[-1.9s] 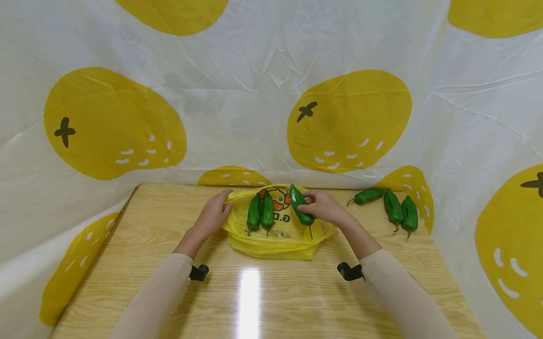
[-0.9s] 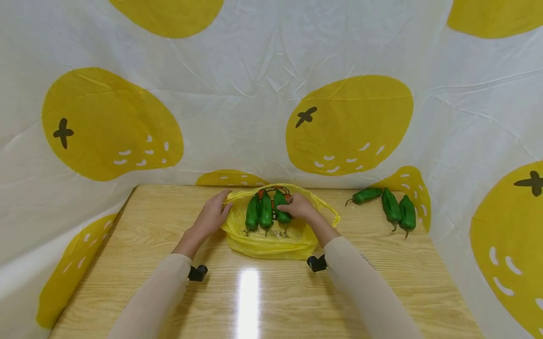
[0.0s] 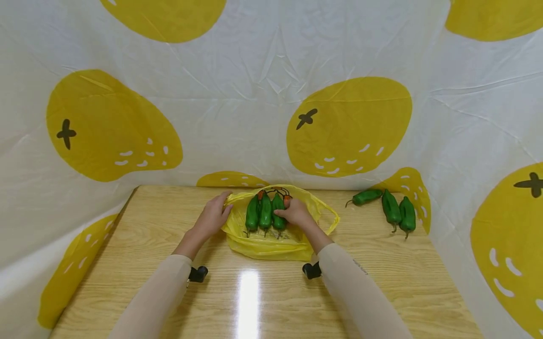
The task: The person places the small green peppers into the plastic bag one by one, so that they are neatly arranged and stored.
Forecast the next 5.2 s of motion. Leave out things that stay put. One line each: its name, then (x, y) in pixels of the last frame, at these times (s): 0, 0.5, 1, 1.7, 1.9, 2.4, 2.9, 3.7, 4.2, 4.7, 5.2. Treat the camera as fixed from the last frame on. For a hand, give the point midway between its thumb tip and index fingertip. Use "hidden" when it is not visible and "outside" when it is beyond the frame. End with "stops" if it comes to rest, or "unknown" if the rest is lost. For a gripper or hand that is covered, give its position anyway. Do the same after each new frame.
right hand: (287, 213) (284, 210) (286, 210) (299, 201) (311, 198) (350, 189) (374, 188) (381, 194) (380, 192) (376, 193) (373, 196)

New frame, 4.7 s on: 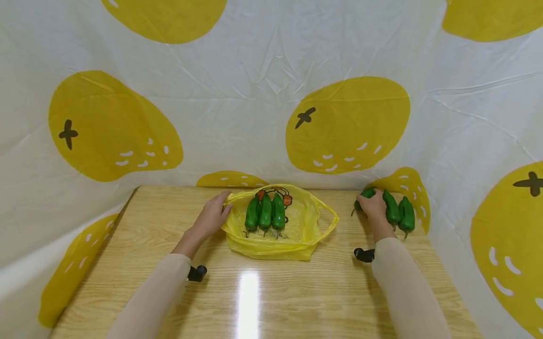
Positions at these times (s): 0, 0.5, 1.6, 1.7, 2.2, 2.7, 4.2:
small green pepper: (365, 198) (363, 201) (367, 206) (366, 205) (362, 197) (340, 192) (293, 207)
right hand: (376, 192) (373, 196) (377, 203) (376, 202) (371, 194) (348, 188) (299, 205)

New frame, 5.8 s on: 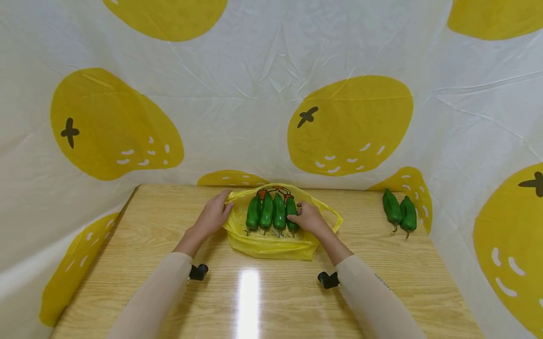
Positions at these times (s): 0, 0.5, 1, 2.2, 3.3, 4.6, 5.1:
small green pepper: (392, 207) (392, 207) (392, 207) (392, 207) (390, 206) (383, 207) (381, 208)
right hand: (298, 211) (300, 208) (306, 202) (376, 196) (403, 196) (393, 206) (390, 208)

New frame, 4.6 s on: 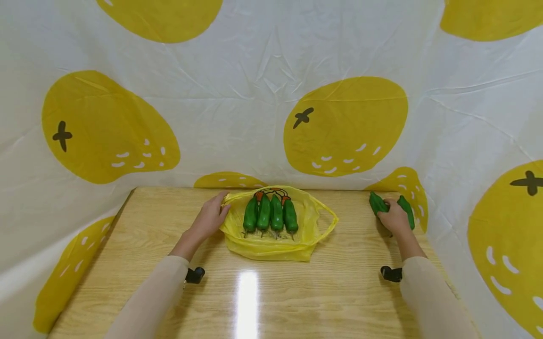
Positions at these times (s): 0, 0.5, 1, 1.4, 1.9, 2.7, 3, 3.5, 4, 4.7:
small green pepper: (379, 207) (378, 208) (381, 211) (378, 211) (367, 204) (338, 197) (317, 200) (291, 208) (276, 208) (267, 207)
right hand: (390, 206) (387, 207) (391, 209) (386, 208) (375, 202) (345, 196) (324, 199) (298, 206) (282, 206) (272, 204)

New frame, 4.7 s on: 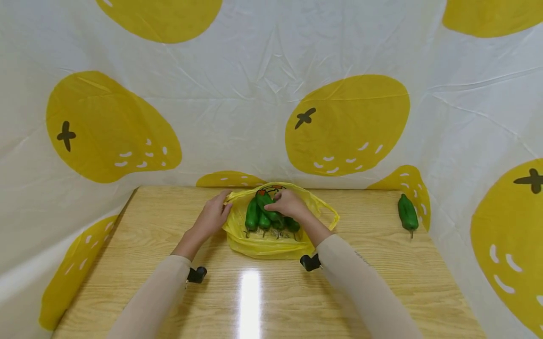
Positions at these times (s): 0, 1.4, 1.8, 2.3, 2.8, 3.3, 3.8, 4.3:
right hand: (274, 203) (267, 205) (267, 206) (267, 207) (269, 206) (279, 206) (307, 211) (357, 203)

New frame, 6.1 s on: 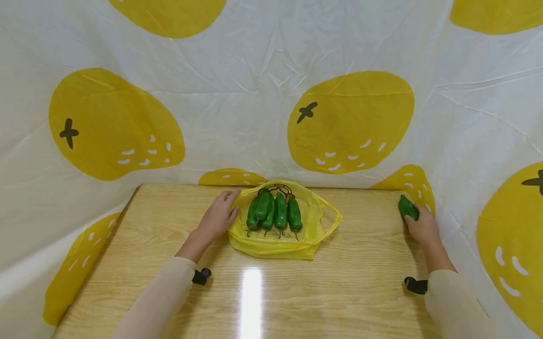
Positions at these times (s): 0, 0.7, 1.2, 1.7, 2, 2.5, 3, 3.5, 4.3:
small green pepper: (409, 210) (407, 214) (406, 213) (402, 213) (395, 209) (376, 200) (351, 196) (318, 199) (286, 206)
right hand: (419, 210) (418, 214) (417, 215) (412, 212) (403, 208) (382, 200) (358, 194) (325, 197) (293, 204)

